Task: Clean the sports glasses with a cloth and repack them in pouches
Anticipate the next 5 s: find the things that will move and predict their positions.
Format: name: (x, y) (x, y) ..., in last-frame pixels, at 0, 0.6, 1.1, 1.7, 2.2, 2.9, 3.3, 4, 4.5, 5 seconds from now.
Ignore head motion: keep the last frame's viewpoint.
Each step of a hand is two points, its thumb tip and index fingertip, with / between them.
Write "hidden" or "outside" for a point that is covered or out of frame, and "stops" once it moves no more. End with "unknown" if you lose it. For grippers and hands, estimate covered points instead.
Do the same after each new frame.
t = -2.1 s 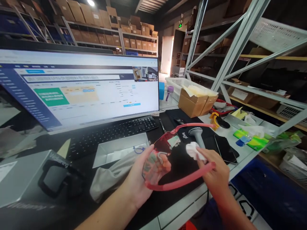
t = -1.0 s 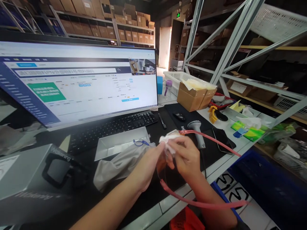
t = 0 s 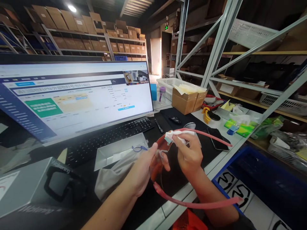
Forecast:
pink-armed sports glasses: (161, 158) (162, 157) (162, 162) (165, 167) (162, 157) (158, 152) (159, 158) (160, 154) (158, 156) (158, 153)
white cleaning cloth: (178, 136) (167, 134) (164, 140) (171, 142) (172, 141) (189, 138) (173, 137) (177, 134) (187, 136) (183, 140)
left hand: (158, 140)/(168, 162) (160, 141)/(169, 161) (162, 143)/(171, 164) (168, 149)/(174, 168) (159, 142)/(168, 162) (151, 138)/(163, 155) (157, 141)/(168, 163) (157, 139)/(167, 159) (153, 141)/(166, 161) (153, 141)/(164, 160)
right hand: (181, 144)/(172, 137) (173, 142)/(164, 135) (175, 146)/(164, 141) (176, 154)/(167, 156) (175, 152)/(164, 146) (191, 142)/(187, 137) (176, 146)/(166, 142) (179, 141)/(169, 136) (187, 134)/(185, 130) (184, 135)/(182, 132)

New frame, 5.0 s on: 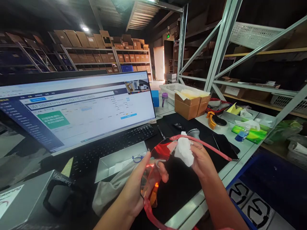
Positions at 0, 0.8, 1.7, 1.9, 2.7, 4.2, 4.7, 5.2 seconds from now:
pink-armed sports glasses: (156, 166) (158, 164) (157, 165) (151, 157) (158, 164) (172, 168) (177, 170) (174, 165)
white cleaning cloth: (184, 150) (179, 155) (205, 144) (194, 144) (185, 154) (179, 172) stops
left hand: (152, 153)/(163, 174) (155, 152)/(164, 172) (152, 155)/(163, 172) (153, 177)/(147, 173) (150, 174)/(148, 172) (181, 182)/(167, 167) (177, 180)/(172, 170) (168, 170)/(168, 166)
right hand: (185, 145)/(183, 141) (178, 157)/(173, 141) (197, 140)/(207, 137) (190, 145)/(195, 138) (183, 156)/(185, 147) (169, 171)/(175, 160) unknown

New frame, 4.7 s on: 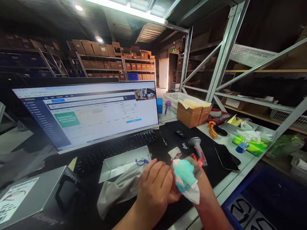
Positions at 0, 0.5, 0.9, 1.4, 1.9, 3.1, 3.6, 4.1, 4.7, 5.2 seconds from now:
pink-armed sports glasses: (180, 172) (177, 168) (176, 167) (172, 164) (176, 165) (171, 160) (173, 156) (172, 156) (174, 158) (181, 154)
white cleaning cloth: (182, 175) (182, 174) (180, 174) (178, 173) hidden (185, 182) (183, 170) (173, 177) (173, 179) (193, 169)
left hand: (179, 182)/(175, 173) (172, 172)/(171, 169) (169, 170)/(169, 168) (168, 168)/(167, 166) (174, 173)/(170, 171) (169, 170)/(164, 172) (172, 175)/(174, 165) (165, 172)/(170, 163) (165, 176)/(172, 164) (162, 181)/(168, 160)

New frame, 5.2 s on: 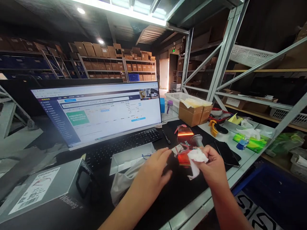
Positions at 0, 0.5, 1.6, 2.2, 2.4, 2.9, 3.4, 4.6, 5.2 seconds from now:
pink-armed sports glasses: (185, 147) (165, 160) (166, 157) (168, 155) (163, 151) (164, 151) (166, 154) (173, 158) (157, 147)
white cleaning cloth: (197, 160) (182, 184) (179, 154) (177, 151) (169, 151) (194, 147) (172, 165) hidden (182, 168)
left hand: (168, 172)/(173, 152) (172, 169)/(179, 161) (157, 156)/(163, 144) (159, 156)/(164, 145) (158, 155)/(162, 145) (155, 154)/(158, 142) (159, 156)/(159, 142) (164, 161)/(166, 148) (148, 150)/(148, 137)
right hand: (189, 158)/(202, 161) (183, 176)/(189, 179) (187, 158)/(180, 152) (182, 156)/(172, 150) (171, 162)/(163, 153) (195, 143)/(196, 139) (165, 165)/(173, 158) unknown

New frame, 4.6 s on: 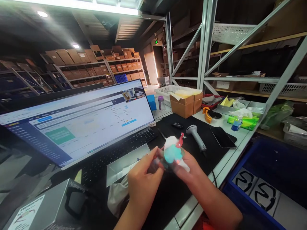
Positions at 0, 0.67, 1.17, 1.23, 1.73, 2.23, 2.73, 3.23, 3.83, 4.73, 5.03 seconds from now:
pink-armed sports glasses: (166, 158) (146, 151) (144, 152) (141, 151) (136, 153) (141, 150) (146, 153) (130, 150) (134, 141) (133, 153) (128, 155)
white cleaning cloth: hidden (182, 162) (171, 166) (170, 169) (199, 184) (213, 151) (224, 127) stops
left hand: (157, 162)/(157, 149) (137, 156)/(135, 142) (135, 158)/(135, 143) (132, 158)/(132, 143) (125, 156)/(120, 143) (130, 158)/(126, 144) (134, 158)/(139, 143) (116, 159)/(117, 141) (114, 158)/(111, 148) (103, 165)/(112, 160) (113, 159)/(114, 156)

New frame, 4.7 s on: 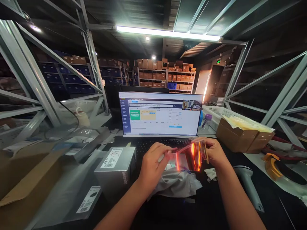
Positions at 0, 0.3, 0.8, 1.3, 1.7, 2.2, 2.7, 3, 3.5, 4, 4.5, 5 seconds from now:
pink-armed sports glasses: (189, 157) (182, 155) (180, 158) (181, 159) (180, 159) (185, 159) (186, 160) (181, 147) (180, 140) (200, 142) (200, 153) (191, 158)
grey pouch with blue drawstring: (176, 183) (176, 183) (176, 183) (176, 183) (176, 183) (176, 183) (176, 183) (176, 183) (176, 183) (169, 181) (169, 168) (170, 182)
left hand: (170, 153)/(175, 152) (173, 151)/(172, 149) (172, 151)/(168, 150) (174, 157)/(169, 149) (172, 154)/(170, 151) (168, 158)/(173, 163) (172, 160)/(174, 168) (174, 154)/(170, 155) (173, 149)/(169, 150) (178, 185)/(179, 178) (170, 181)/(177, 177) (169, 207)/(177, 200)
right hand: (193, 148)/(193, 146) (193, 148)/(192, 147) (200, 153)/(193, 152) (199, 154)/(194, 153) (195, 154)/(194, 150) (193, 157)/(191, 153) (191, 157)/(189, 153) (197, 149)/(194, 152) (199, 142)/(196, 146) (216, 141)/(210, 139) (220, 148)/(216, 145) (212, 153)/(210, 151)

